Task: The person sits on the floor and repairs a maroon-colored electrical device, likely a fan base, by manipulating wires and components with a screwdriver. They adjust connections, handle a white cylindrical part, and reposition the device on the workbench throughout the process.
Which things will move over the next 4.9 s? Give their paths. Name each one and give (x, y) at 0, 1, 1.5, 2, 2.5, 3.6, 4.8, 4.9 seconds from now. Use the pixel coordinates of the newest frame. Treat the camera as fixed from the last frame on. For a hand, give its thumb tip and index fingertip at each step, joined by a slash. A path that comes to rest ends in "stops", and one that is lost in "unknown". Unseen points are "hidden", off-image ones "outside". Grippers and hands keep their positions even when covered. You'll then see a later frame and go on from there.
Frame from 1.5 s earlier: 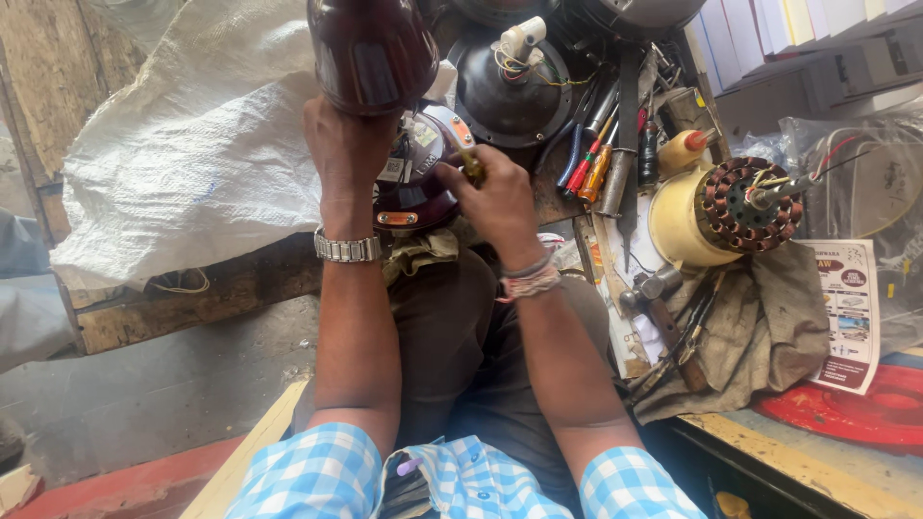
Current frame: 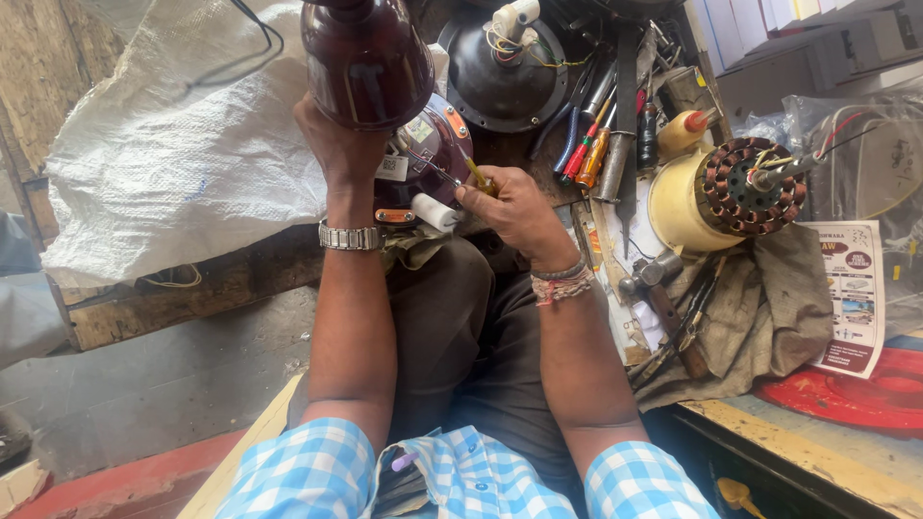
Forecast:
maroon fan motor with canopy: (384, 112) (357, 122) (340, 105) stops
yellow-handled screwdriver: (480, 179) (633, 157) (596, 152) (625, 135) (576, 160) (575, 154) (587, 155) (586, 154)
white cylindrical capacitor: (434, 212) (569, 151) (535, 145) (558, 160) (533, 125) (538, 152) (539, 130) (540, 131)
left hand: (396, 85)/(375, 84) (362, 100)/(359, 82) (476, 201)/(454, 165) (530, 156)/(551, 158) (532, 127)/(534, 113) (528, 117)/(557, 118) (546, 135)/(538, 89) (542, 129)/(539, 86)
right hand: (460, 192)/(466, 205) (600, 147)/(592, 153) (582, 129)/(583, 121) (593, 111)/(594, 99) (549, 142)/(559, 115) (536, 146)/(549, 132) (559, 138)/(555, 125) (559, 139)/(554, 126)

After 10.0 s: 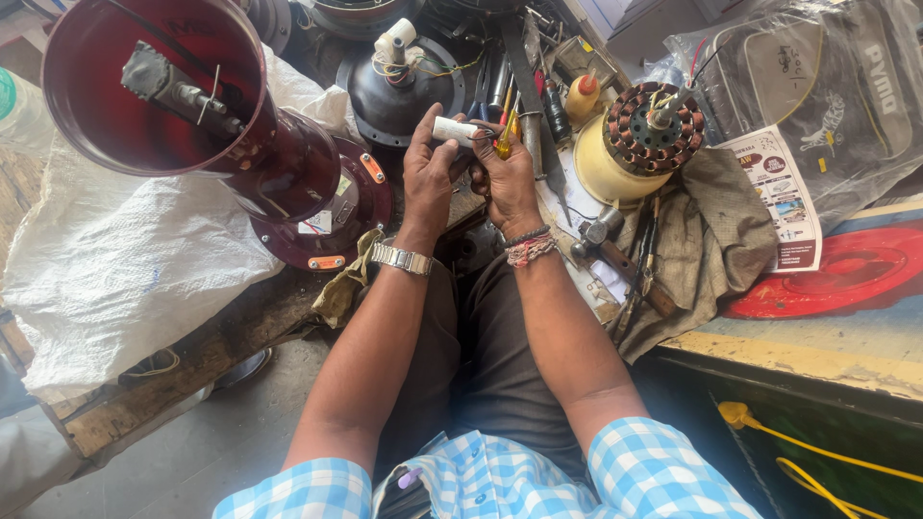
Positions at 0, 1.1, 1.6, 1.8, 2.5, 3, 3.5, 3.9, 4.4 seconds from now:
yellow-handled screwdriver: (505, 140) (509, 138) (517, 137) (515, 138) (515, 137) (536, 134) (532, 137) (445, 180) (443, 189)
white cylindrical capacitor: (456, 131) (474, 144) (463, 132) (460, 131) (460, 130) (483, 135) (475, 118) stops
left hand: (454, 135)/(442, 94) (484, 150)/(479, 119) (471, 135)/(457, 103) (465, 134)/(448, 96) (464, 134)/(448, 97) (449, 144)/(437, 112) (441, 158)/(436, 139) (409, 126)/(418, 135) (429, 138)/(421, 132)
right hand: (475, 128)/(469, 120) (485, 122)/(475, 122) (485, 122)/(486, 117) (480, 129)/(480, 114) (481, 129)/(484, 120) (497, 116)/(501, 111) (503, 123)/(511, 107) (437, 187)/(436, 162) (439, 190)/(435, 159)

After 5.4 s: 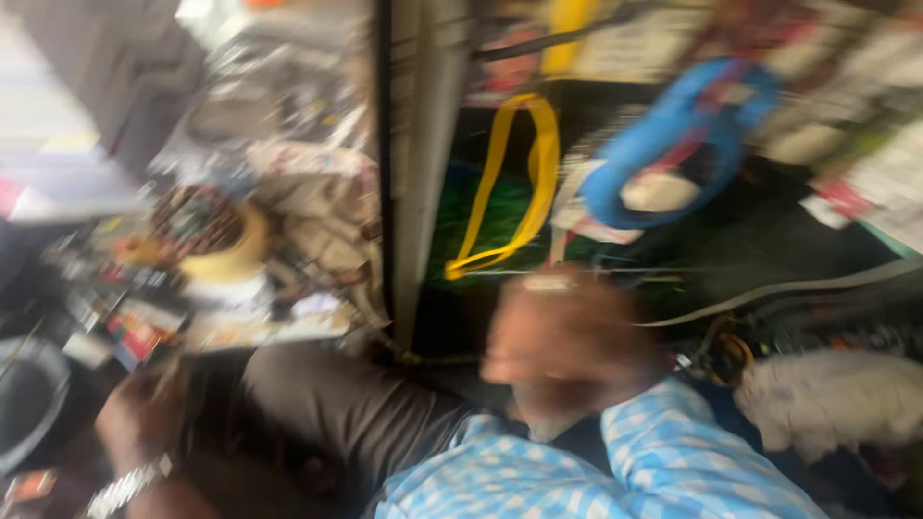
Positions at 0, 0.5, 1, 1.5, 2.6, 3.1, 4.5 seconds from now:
yellow-handled screwdriver: (149, 405) (130, 409) stops
left hand: (184, 355)/(166, 367) (198, 368)/(172, 380) (208, 393)/(179, 400) (219, 383)/(195, 381) outside outside outside
right hand: (580, 393)/(538, 370) (874, 103)/(921, 66) (698, 21)/outside (591, 47)/(628, 18) (146, 498)/(102, 484) (148, 505)/(101, 502) (117, 499)/(81, 499)

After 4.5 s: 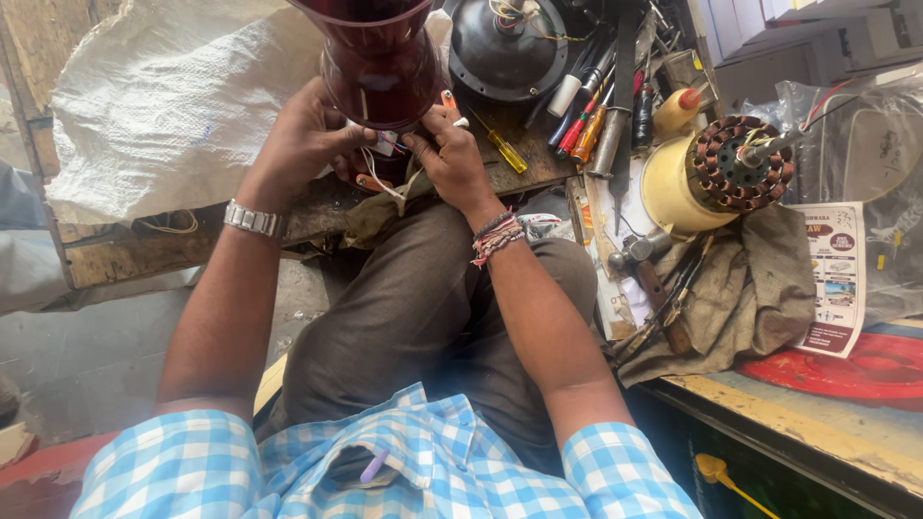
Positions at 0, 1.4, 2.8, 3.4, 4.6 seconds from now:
left hand: (367, 125)/(359, 102) (363, 140)/(354, 122) (406, 160)/(405, 145) stops
right hand: (406, 139)/(405, 112) (455, 146)/(456, 123) (419, 154)/(422, 146) (425, 143)/(441, 127) (426, 159)/(430, 145)

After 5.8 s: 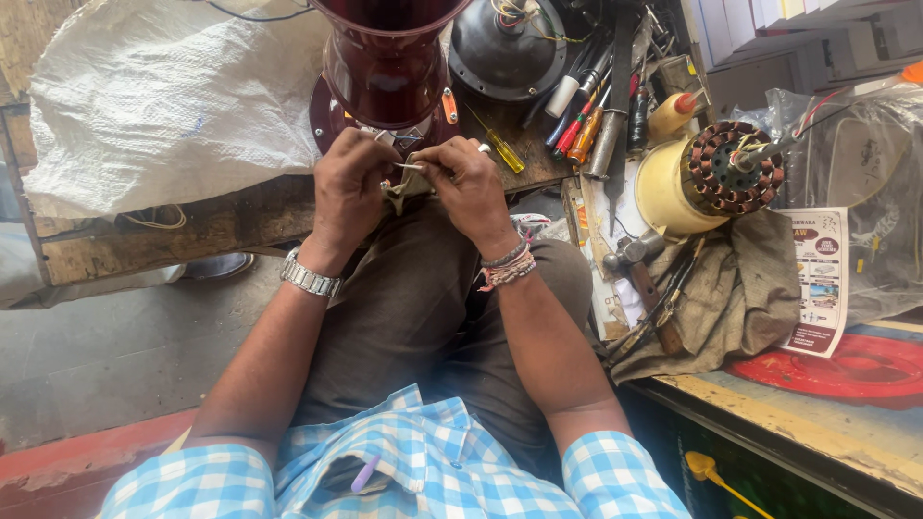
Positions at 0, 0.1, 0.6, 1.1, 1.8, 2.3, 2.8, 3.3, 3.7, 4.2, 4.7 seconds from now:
left hand: (382, 153)/(392, 145) (390, 163)/(404, 151) (406, 168)/(407, 150) (401, 157)/(400, 143) (398, 162)/(396, 152) (380, 150)/(384, 138) (387, 150)/(388, 136) (388, 155)/(391, 143) (401, 150)/(404, 135) (406, 142)/(409, 119) (409, 142)/(412, 121)
right hand: (416, 166)/(418, 157) (420, 164)/(419, 154) (423, 144)/(424, 133) (418, 142)/(420, 137) (417, 153)/(425, 130) (449, 141)/(454, 135) (415, 149)/(420, 130) (408, 146)/(411, 130) (415, 144)/(421, 140) (422, 139)/(424, 123) (423, 140)/(425, 137)

